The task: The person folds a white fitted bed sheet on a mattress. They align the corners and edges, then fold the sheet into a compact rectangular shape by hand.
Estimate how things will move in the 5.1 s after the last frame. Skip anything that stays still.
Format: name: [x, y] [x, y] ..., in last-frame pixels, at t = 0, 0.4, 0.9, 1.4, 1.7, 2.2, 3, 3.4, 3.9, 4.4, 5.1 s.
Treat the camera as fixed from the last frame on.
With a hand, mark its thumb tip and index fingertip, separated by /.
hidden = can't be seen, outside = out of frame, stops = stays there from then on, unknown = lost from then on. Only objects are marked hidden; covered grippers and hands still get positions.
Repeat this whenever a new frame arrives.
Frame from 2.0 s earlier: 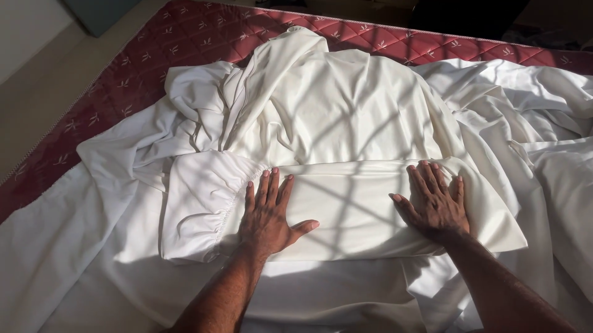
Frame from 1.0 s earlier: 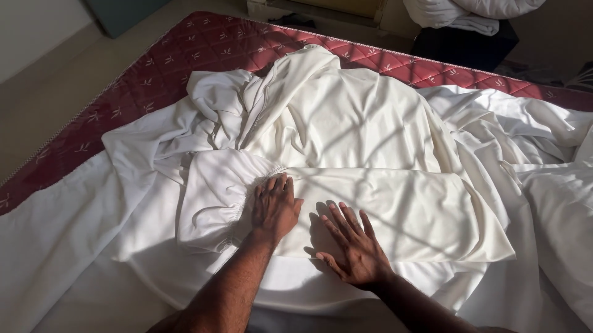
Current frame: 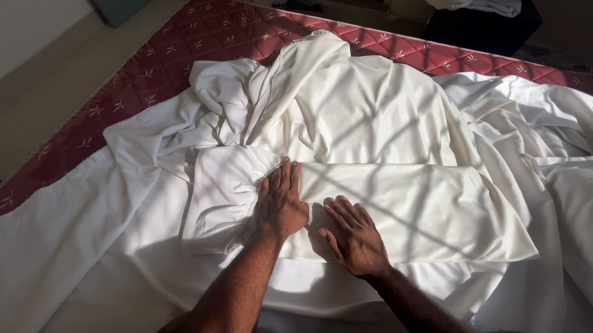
off-white fitted bed sheet: [357, 168] [355, 166] [353, 165] [356, 165] [357, 168] [355, 171] [360, 168] [360, 165] [360, 166] [359, 168] [367, 207]
left hand: [297, 202]/[290, 162] [297, 202]/[302, 161] [298, 200]/[307, 164] [323, 201]/[303, 163] [331, 208]/[313, 172] [326, 222]/[306, 184] [224, 211]/[204, 224] [231, 215]/[228, 212] [227, 207]/[208, 173] [217, 226]/[255, 191] [234, 249]/[228, 234]
right hand: [322, 235]/[324, 205] [344, 223]/[351, 193] [359, 205]/[369, 175] [442, 196]/[463, 169] [400, 205]/[421, 170] [414, 214]/[432, 184] [457, 260]/[456, 211] [478, 239]/[454, 207] [481, 233]/[467, 210] [478, 240]/[474, 218] [537, 280]/[528, 267]

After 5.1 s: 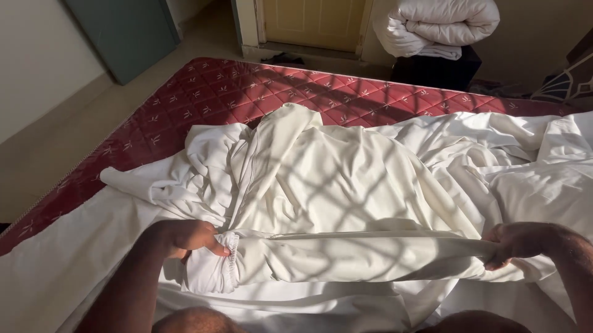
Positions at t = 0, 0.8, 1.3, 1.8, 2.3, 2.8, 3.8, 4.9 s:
off-white fitted bed sheet: [338, 213] [337, 190] [335, 188] [322, 151] [311, 124] [315, 141] [323, 190] [327, 194]
left hand: [225, 252]/[221, 243] [237, 185]/[226, 167] [269, 231]/[272, 199] [250, 175]/[263, 153] [252, 147]/[253, 136] [247, 155]/[252, 146] [248, 247]/[254, 231] [241, 231]/[251, 198]
right hand: [488, 267]/[483, 259] [425, 196]/[428, 171] [403, 235]/[387, 202] [384, 202]/[385, 169] [386, 141]/[388, 130] [423, 165]/[413, 155] [421, 258]/[406, 234] [410, 227]/[410, 192]

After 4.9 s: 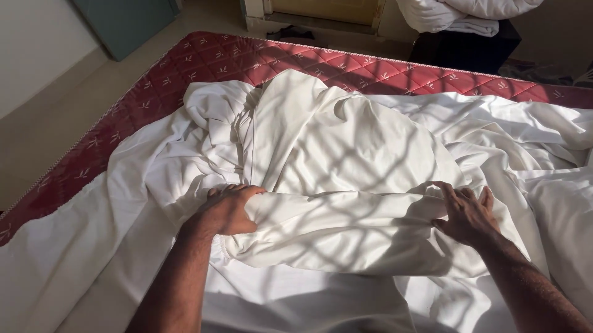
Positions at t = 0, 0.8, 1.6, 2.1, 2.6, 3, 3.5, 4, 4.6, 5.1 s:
off-white fitted bed sheet: [343, 187] [359, 217] [350, 182] [347, 188] [346, 196] [345, 198] [352, 190] [350, 186] [351, 223] [346, 188]
left hand: [248, 227]/[258, 189] [273, 270]/[233, 271] [253, 154]/[242, 157] [273, 183]/[266, 178] [267, 275]/[284, 217] [271, 252]/[283, 219] [248, 217]/[248, 204] [228, 201]/[223, 184] [227, 260]/[221, 261] [240, 179]/[233, 170]
right hand: [433, 225]/[435, 185] [445, 220]/[460, 242] [432, 153]/[452, 160] [430, 200]/[440, 195] [405, 293]/[394, 226] [406, 263]/[395, 230] [451, 260]/[443, 242] [484, 228]/[482, 212] [469, 292]/[475, 285] [447, 202]/[459, 196]

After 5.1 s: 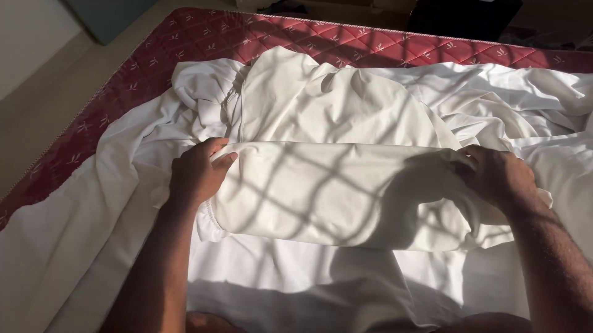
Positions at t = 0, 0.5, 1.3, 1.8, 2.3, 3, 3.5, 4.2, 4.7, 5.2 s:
off-white fitted bed sheet: [345, 162] [340, 161] [344, 158] [336, 157] [338, 158] [340, 159] [342, 156] [342, 162] [338, 161] [343, 190]
left hand: [233, 155]/[226, 147] [232, 175]/[223, 165] [298, 198]/[271, 161] [287, 191]/[256, 156] [299, 196]/[273, 157] [301, 195]/[279, 159] [298, 184]/[270, 155] [308, 246]/[306, 195] [279, 218]/[294, 194] [266, 267]/[299, 240]
right hand: [449, 174]/[463, 168] [465, 179]/[477, 171] [372, 210]/[385, 178] [449, 180]/[474, 166] [377, 192]/[388, 164] [430, 174]/[455, 152] [405, 182]/[431, 160] [388, 219]/[405, 185] [391, 230]/[361, 202] [410, 268]/[365, 247]

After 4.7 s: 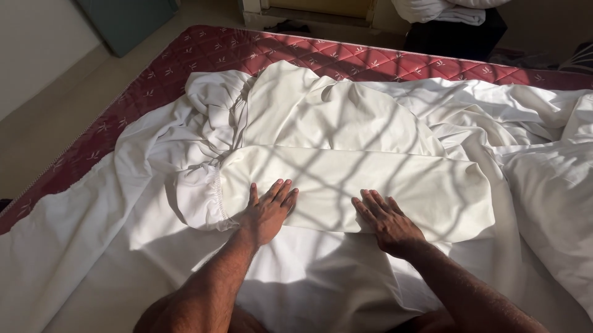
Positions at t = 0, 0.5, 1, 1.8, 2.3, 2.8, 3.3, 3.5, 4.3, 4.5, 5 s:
off-white fitted bed sheet: [334, 159] [338, 186] [351, 191] [351, 189] [353, 188] [342, 201] [349, 201] [351, 205] [359, 211] [358, 207] [361, 205]
left hand: [277, 211]/[293, 190] [264, 254]/[296, 232] [260, 162]/[250, 153] [228, 144]/[230, 150] [265, 169]/[264, 158] [245, 168]/[236, 136] [286, 180]/[286, 164] [269, 195]/[265, 185] [315, 203]/[324, 197] [316, 189]/[323, 182] [336, 216]/[329, 195]
right hand: [383, 225]/[355, 198] [400, 259]/[358, 240] [360, 228]/[371, 227] [362, 211]/[377, 217] [394, 149]/[395, 141] [373, 272]/[372, 263] [365, 205]/[376, 175] [373, 235]/[374, 211] [425, 239]/[412, 224] [434, 245]/[425, 236] [399, 186]/[403, 176]

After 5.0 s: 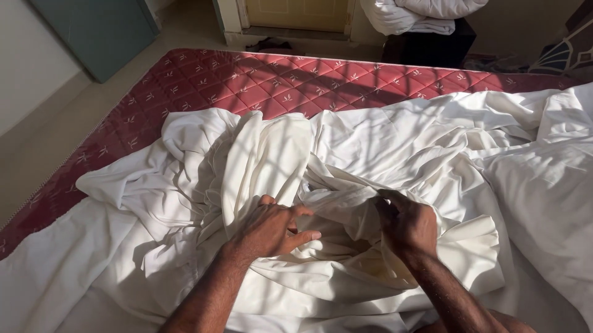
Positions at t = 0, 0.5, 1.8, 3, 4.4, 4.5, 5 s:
off-white fitted bed sheet: [341, 227] [342, 225] [312, 199] [323, 162] [331, 171] [334, 173] [334, 188]
left hand: [315, 241]/[308, 218] [303, 201]/[304, 174] [269, 169]/[262, 162] [251, 170]/[240, 151] [236, 141]/[207, 137] [230, 149]/[202, 146] [221, 230]/[199, 238]
right hand: [377, 203]/[382, 192] [347, 228]/[359, 184] [370, 228]/[353, 223] [387, 156]/[407, 152] [421, 142]/[430, 157] [429, 159]/[440, 177] [461, 231]/[472, 242]

